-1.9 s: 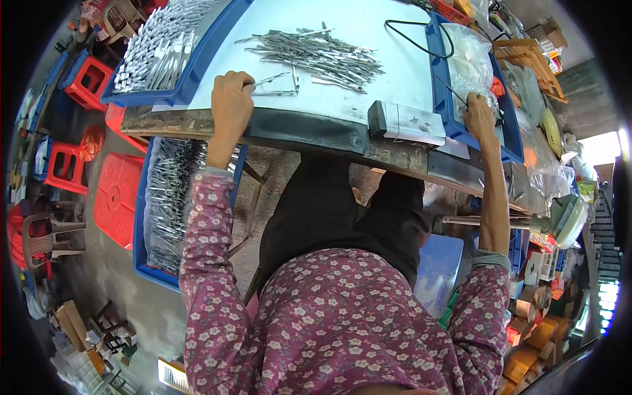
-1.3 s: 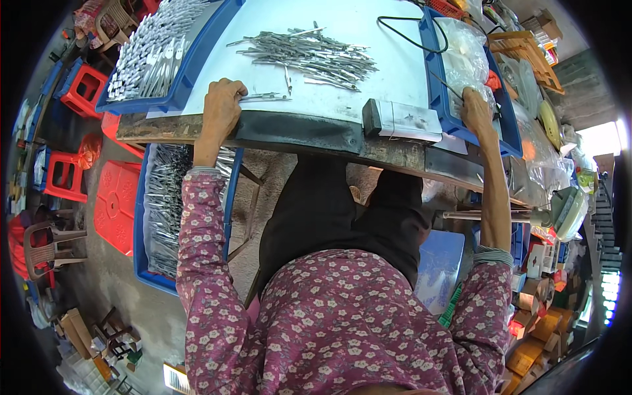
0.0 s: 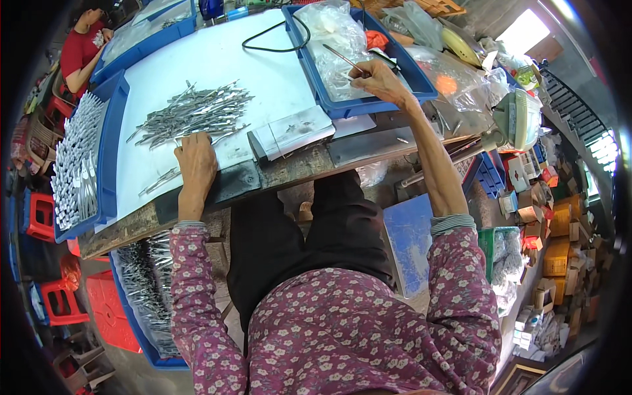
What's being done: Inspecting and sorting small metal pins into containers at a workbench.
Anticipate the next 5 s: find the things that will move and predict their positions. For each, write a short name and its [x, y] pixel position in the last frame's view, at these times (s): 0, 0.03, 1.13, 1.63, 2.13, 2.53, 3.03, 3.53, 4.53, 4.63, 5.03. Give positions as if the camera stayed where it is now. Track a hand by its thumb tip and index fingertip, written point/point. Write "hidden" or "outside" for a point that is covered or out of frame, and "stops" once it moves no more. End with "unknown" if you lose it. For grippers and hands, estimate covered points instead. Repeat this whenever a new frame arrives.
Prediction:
black-handled screwdriver: [354, 65] [355, 65] [342, 103] [319, 193] [310, 190] [315, 139] [307, 129] [348, 85] [321, 100] [344, 84] [351, 96]
slim metal pin: [225, 136] [226, 135] [287, 162] [293, 163] [290, 159] [297, 139] [297, 131] [301, 134] [297, 134] [301, 133] [302, 132]
left hand: [205, 146]/[207, 141] [206, 146]/[207, 141] [259, 158]/[263, 153] [276, 160]/[281, 155] [277, 157]/[282, 151] [281, 137]/[286, 133] stops
right hand: [356, 85]/[354, 80] [356, 84]/[354, 80] [312, 128]/[314, 125] [317, 166]/[309, 160] [324, 173]/[308, 161] [326, 143]/[313, 135] [318, 131]/[307, 122] [319, 94]/[311, 88] [295, 116]/[306, 108] [312, 96]/[320, 93] [326, 105]/[334, 105]

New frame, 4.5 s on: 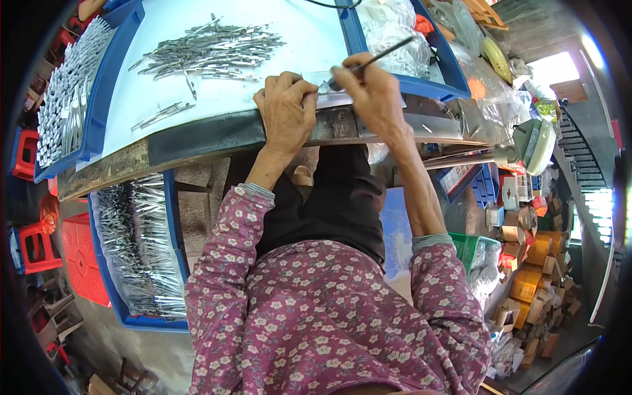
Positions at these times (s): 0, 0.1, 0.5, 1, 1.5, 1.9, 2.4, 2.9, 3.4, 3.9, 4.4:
black-handled screwdriver: [367, 63] [399, 54] [397, 69] [410, 47] [375, 50] [384, 51] [403, 47] [402, 63] [365, 80] [369, 89] [365, 96]
slim metal pin: [327, 92] [332, 91] [332, 91] [344, 88] [266, 86] [166, 107] [163, 105] hidden hidden hidden hidden
slim metal pin: hidden hidden hidden hidden hidden hidden hidden hidden [234, 77] [238, 82] [259, 91]
left hand: [312, 93]/[312, 90] [312, 93]/[312, 89] [312, 93]/[312, 90] [324, 94]/[325, 91] [244, 101]/[244, 95] [152, 126]/[151, 123] [146, 113]/[150, 109] [176, 96]/[181, 89] [217, 84]/[221, 75] [220, 87]/[222, 78] [230, 95]/[236, 84]
right hand: [335, 71]/[348, 67] [363, 56]/[369, 56] [369, 70]/[374, 72] [409, 60]/[409, 55] [391, 60]/[389, 58] [392, 62]/[395, 57] [398, 63]/[403, 60] [378, 73]/[376, 61] [336, 100]/[335, 82] [338, 104]/[337, 95] [335, 119]/[336, 105]

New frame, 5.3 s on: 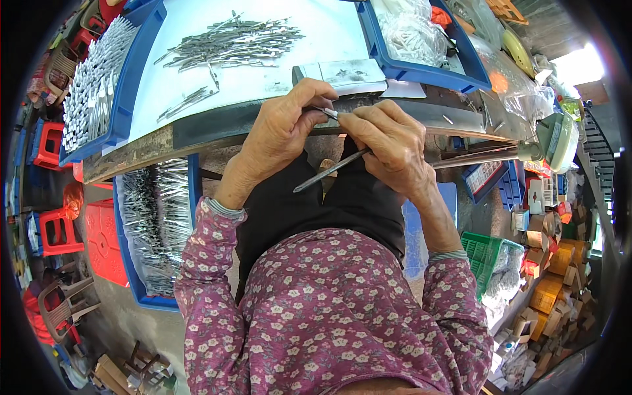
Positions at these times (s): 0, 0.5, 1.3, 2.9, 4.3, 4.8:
black-handled screwdriver: [341, 164] [355, 98] [365, 43] [405, 26] [404, 41] [413, 40]
slim metal pin: [329, 113] [340, 86] [339, 83] [358, 80] hidden hidden
right hand: [361, 135]/[347, 117] [374, 101]/[356, 88] [345, 59]/[348, 51] [414, 45]/[410, 39] [414, 53]/[416, 48] [420, 55]/[424, 51]

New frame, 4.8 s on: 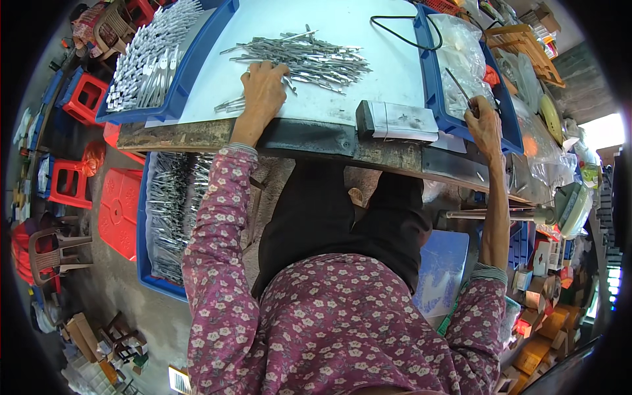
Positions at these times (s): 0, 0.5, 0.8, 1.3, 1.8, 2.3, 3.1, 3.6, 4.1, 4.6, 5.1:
black-handled screwdriver: [466, 97] [468, 98] [471, 100] [488, 106] [461, 127] [454, 132] [461, 134] [468, 137] [437, 146] [399, 185] [400, 184]
slim metal pin: hidden hidden hidden hidden hidden [366, 86] [395, 114] [405, 130] [405, 151] [400, 149] [398, 149]
left hand: [281, 83]/[286, 75] [304, 92]/[307, 85] [328, 95]/[329, 87] [341, 91]/[346, 88] [343, 96]/[348, 92] [353, 86]/[353, 82] [373, 110]/[376, 106] [384, 131]/[390, 120] [389, 150]/[403, 129] [395, 153]/[411, 129] [396, 152]/[411, 129]
right hand: [469, 112]/[473, 109] [469, 113]/[473, 109] [470, 110]/[475, 108] [474, 114]/[476, 110] [437, 131]/[436, 126] [431, 135]/[429, 129] [437, 140]/[432, 123] [445, 133]/[438, 126] [431, 154]/[430, 130] [424, 169]/[419, 153] [422, 169]/[414, 154]

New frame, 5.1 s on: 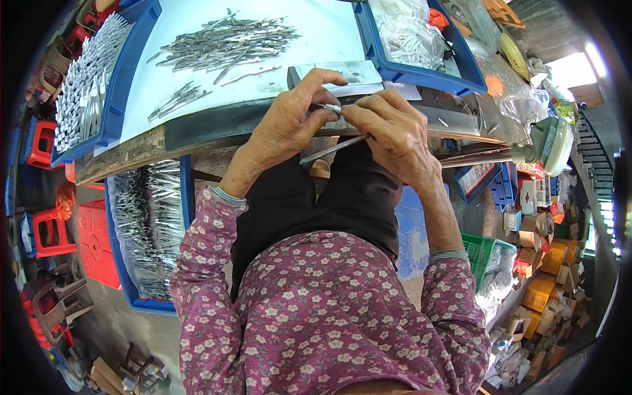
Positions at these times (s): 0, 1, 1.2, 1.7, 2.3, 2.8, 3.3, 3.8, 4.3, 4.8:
black-handled screwdriver: [344, 145] [367, 41] [361, 43] [362, 59] [415, 62] [422, 40] [391, 41] [397, 44] [398, 45] [418, 23]
slim metal pin: [333, 109] [335, 82] [334, 82] [338, 81] [343, 80] [353, 75] [222, 74] [179, 90] [182, 91] hidden
left hand: [333, 112]/[342, 83] [321, 81]/[319, 78] [322, 81]/[321, 78] [323, 80]/[321, 78] [323, 80]/[321, 77] [332, 81]/[331, 79] [209, 89]/[207, 87] [168, 99]/[167, 98] [168, 97]/[169, 96] [220, 74]/[217, 73]
right hand: [367, 124]/[351, 109] [343, 51]/[340, 41] [339, 60]/[344, 48] [346, 60]/[360, 60] [388, 62]/[391, 67] [422, 53]/[419, 47] [406, 54]/[400, 50] [410, 57]/[412, 52] [413, 60]/[411, 52] [408, 42]/[405, 38]

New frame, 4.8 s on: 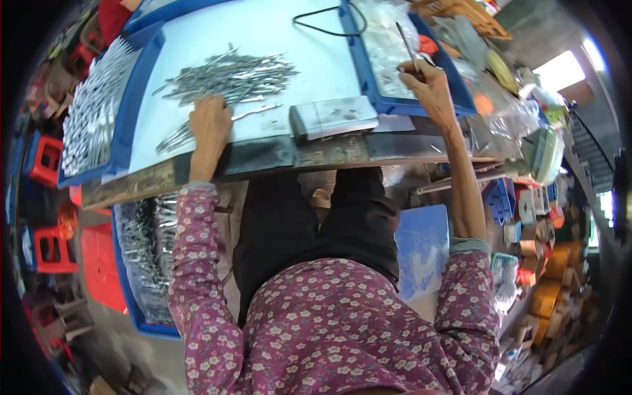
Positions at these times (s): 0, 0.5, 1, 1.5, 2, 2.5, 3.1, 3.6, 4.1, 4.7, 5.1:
black-handled screwdriver: [411, 55] [416, 80] [401, 85] [351, 132] [330, 168] [341, 150] [373, 86] [374, 77] [406, 77] [449, 85] [398, 66]
slim metal pin: hidden [245, 99] [322, 112] [329, 138] [325, 140] [332, 134] [338, 119] [336, 121] [338, 119] [354, 114] [351, 112]
left hand: [226, 109]/[222, 107] [226, 101]/[223, 99] [299, 117]/[299, 114] [314, 130]/[317, 128] [312, 131]/[320, 132] [321, 127]/[326, 127] [319, 122]/[318, 121] [318, 122]/[318, 120] [320, 121]/[319, 121] [333, 119]/[334, 116] [331, 118]/[331, 116]
right hand: [402, 75]/[400, 71] [397, 95]/[395, 78] [381, 102]/[370, 92] [351, 141]/[347, 129] [353, 156]/[340, 142] [361, 150]/[346, 138] [349, 98]/[347, 91] [349, 91]/[357, 85] [370, 85]/[379, 82] [425, 83]/[426, 84] [407, 82]/[406, 77]

